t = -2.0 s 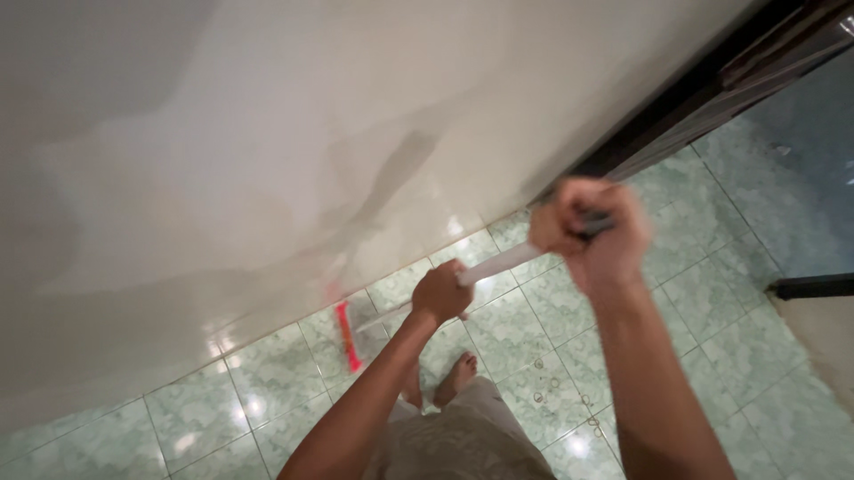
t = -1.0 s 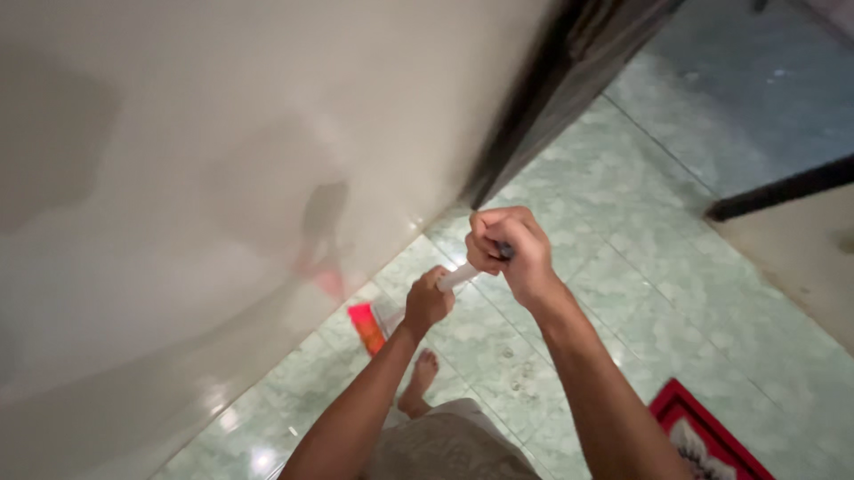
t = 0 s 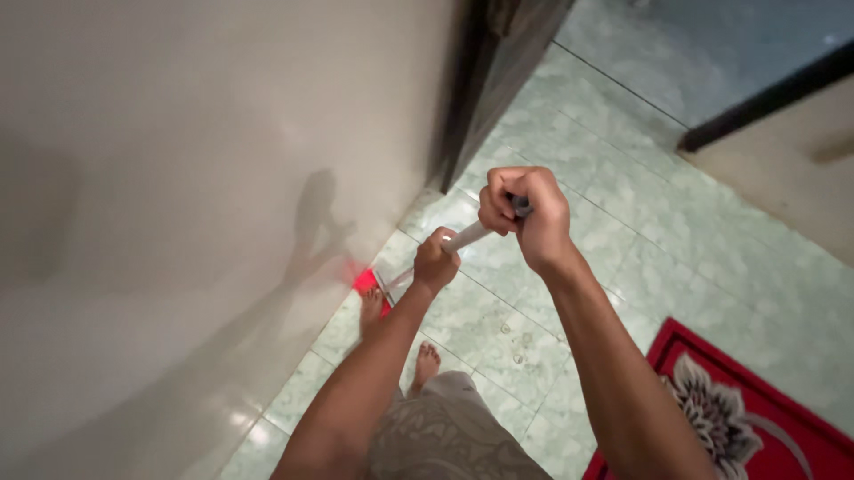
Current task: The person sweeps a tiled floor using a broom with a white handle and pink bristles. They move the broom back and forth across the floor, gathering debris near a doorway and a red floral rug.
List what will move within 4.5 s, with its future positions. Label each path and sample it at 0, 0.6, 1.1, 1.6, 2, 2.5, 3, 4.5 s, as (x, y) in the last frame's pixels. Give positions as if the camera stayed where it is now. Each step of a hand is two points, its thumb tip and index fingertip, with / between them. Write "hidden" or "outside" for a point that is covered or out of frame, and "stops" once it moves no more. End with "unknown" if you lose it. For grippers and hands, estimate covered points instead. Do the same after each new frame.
broom with white handle and pink bristles: (456, 243) (533, 210) (516, 247) (503, 259) (552, 248) (520, 271) (560, 242) (560, 266)
left hand: (452, 247)/(453, 237) (529, 227)/(539, 214) (508, 261)/(507, 263) (489, 259)/(497, 255) (532, 259)/(532, 261) (506, 276)/(506, 277) (538, 266)/(531, 274) (539, 278)/(536, 278)
right hand: (515, 185)/(521, 214) (643, 176)/(614, 213) (742, 177)/(682, 223) (609, 225)/(596, 261) (821, 197)/(745, 256) (619, 235)/(611, 271) (819, 170)/(736, 220) (762, 250)/(704, 299)

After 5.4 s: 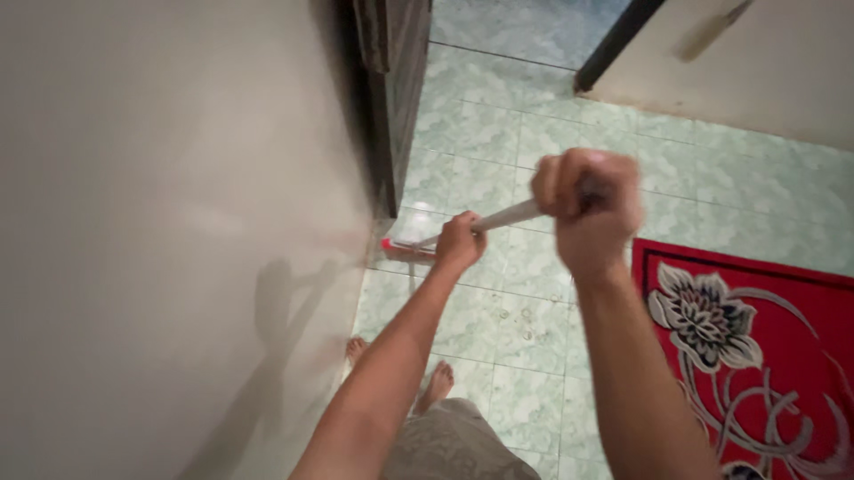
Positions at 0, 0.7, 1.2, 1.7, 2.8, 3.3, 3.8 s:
broom with white handle and pink bristles: (488, 223) (439, 268) (493, 194) (618, 287) (582, 403) (592, 400) (577, 333)
left hand: (482, 231)/(481, 225) (439, 272)/(421, 259) (495, 213)/(493, 193) (577, 315)/(561, 312) (533, 408)/(528, 404) (544, 407)/(538, 401) (536, 339)/(533, 339)
right hand: (601, 156)/(583, 212) (486, 189)/(494, 218) (587, 106)/(577, 171) outside/(811, 292) (764, 463)/(697, 447) outside (725, 399)/(674, 387)

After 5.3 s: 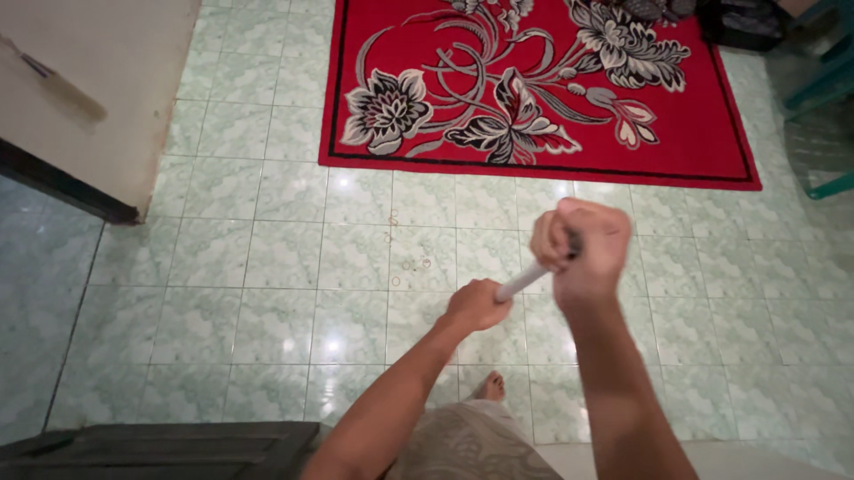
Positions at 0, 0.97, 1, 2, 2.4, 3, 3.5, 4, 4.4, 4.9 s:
broom with white handle and pink bristles: (511, 288) (553, 269) (547, 269) (493, 241) (549, 233) (483, 239) (542, 215) (596, 181) (552, 181) (601, 165)
left hand: (508, 302)/(506, 302) (534, 282)/(529, 283) (526, 282)/(521, 283) (472, 257)/(462, 259) (537, 258)/(530, 259) (474, 259)/(462, 262) (535, 243)/(527, 244) (572, 215)/(565, 218) (523, 212)/(516, 214) (578, 204)/(573, 205)
right hand: (570, 206)/(568, 250) (630, 195)/(639, 235) (630, 196)/(640, 236) (601, 151)/(600, 191) (622, 128)/(623, 178) (596, 137)/(591, 181) (599, 106)/(598, 150) (723, 50)/(714, 100) (660, 70)/(657, 109) (704, 34)/(698, 85)

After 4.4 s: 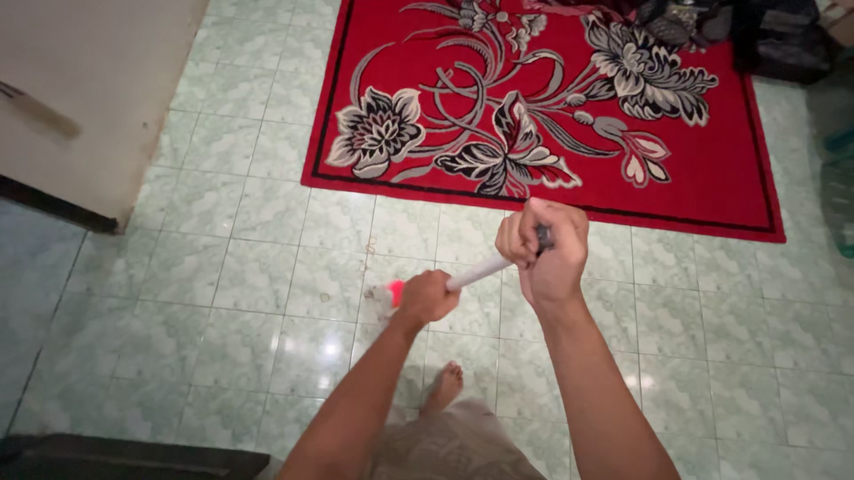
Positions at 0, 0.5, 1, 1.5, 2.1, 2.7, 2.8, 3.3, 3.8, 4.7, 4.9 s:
broom with white handle and pink bristles: (462, 280) (509, 275) (410, 263) (417, 272) (430, 271) (381, 266) (403, 268) (357, 256) (466, 240) (487, 180) (470, 172)
left hand: (455, 290)/(451, 290) (510, 293)/(509, 290) (424, 278)/(421, 277) (433, 290)/(433, 289) (448, 287)/(448, 285) (400, 279)/(397, 281) (424, 283)/(422, 285) (378, 273)/(374, 273) (477, 269)/(475, 268) (479, 211)/(475, 211) (461, 203)/(455, 205)
right hand: (545, 200)/(544, 244) (577, 179)/(572, 240) (467, 172)/(465, 221) (421, 183)/(430, 231) (464, 168)/(467, 224) (443, 157)/(439, 212) (461, 156)/(455, 211) (394, 161)/(392, 210) (479, 129)/(481, 175) (557, 57)/(561, 104) (566, 42)/(563, 90)

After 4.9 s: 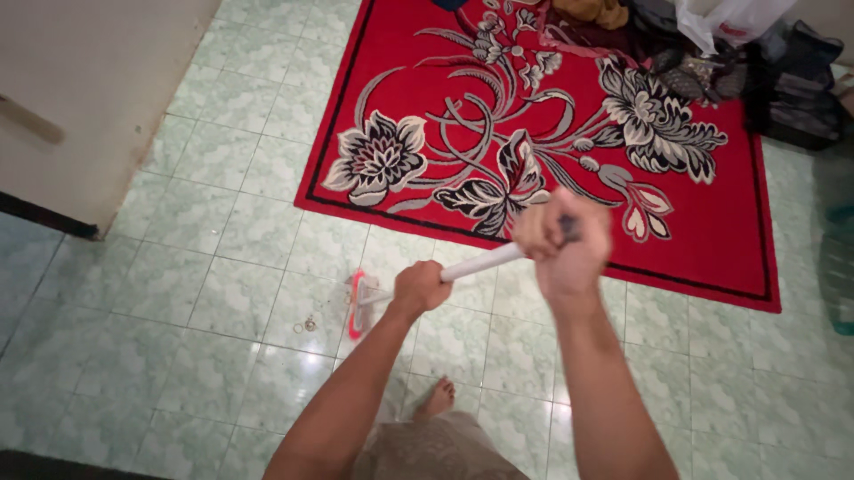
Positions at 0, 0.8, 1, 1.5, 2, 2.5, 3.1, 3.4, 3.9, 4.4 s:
broom with white handle and pink bristles: (458, 271) (363, 234) (396, 229) (335, 236) (411, 226) (400, 212) (471, 180) (467, 180) (462, 181) (467, 172)
left hand: (448, 281)/(441, 280) (383, 255)/(380, 257) (419, 257)/(416, 258) (359, 259)/(356, 260) (436, 257)/(437, 257) (422, 241)/(412, 242) (473, 208)/(470, 209) (467, 207)/(461, 215) (466, 205)/(463, 213) (471, 205)/(469, 213)
right hand: (570, 189)/(563, 237) (407, 118)/(410, 173) (453, 92)/(449, 157) (380, 125)/(377, 177) (409, 92)/(413, 157) (483, 74)/(471, 137) (517, 67)/(509, 118) (505, 78)/(479, 107) (514, 77)/(504, 128) (556, 47)/(545, 102)

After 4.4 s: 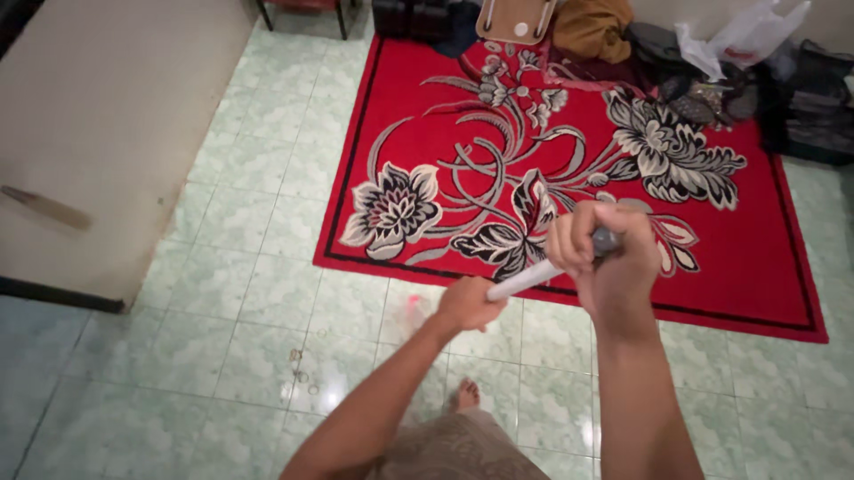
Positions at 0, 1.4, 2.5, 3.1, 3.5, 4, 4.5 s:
broom with white handle and pink bristles: (504, 289) (409, 281) (477, 261) (390, 246) (422, 226) (306, 214) (246, 162)
left hand: (504, 301)/(501, 307) (416, 295)/(414, 298) (489, 283)/(488, 285) (406, 263)/(404, 264) (444, 248)/(441, 249) (337, 233)/(332, 234) (288, 196)/(275, 196)
right hand: (607, 208)/(596, 257) (459, 208)/(461, 248) (561, 164)/(553, 217) (433, 171)/(442, 210) (437, 121)/(446, 168) (315, 89)/(325, 140) (166, 21)/(195, 73)

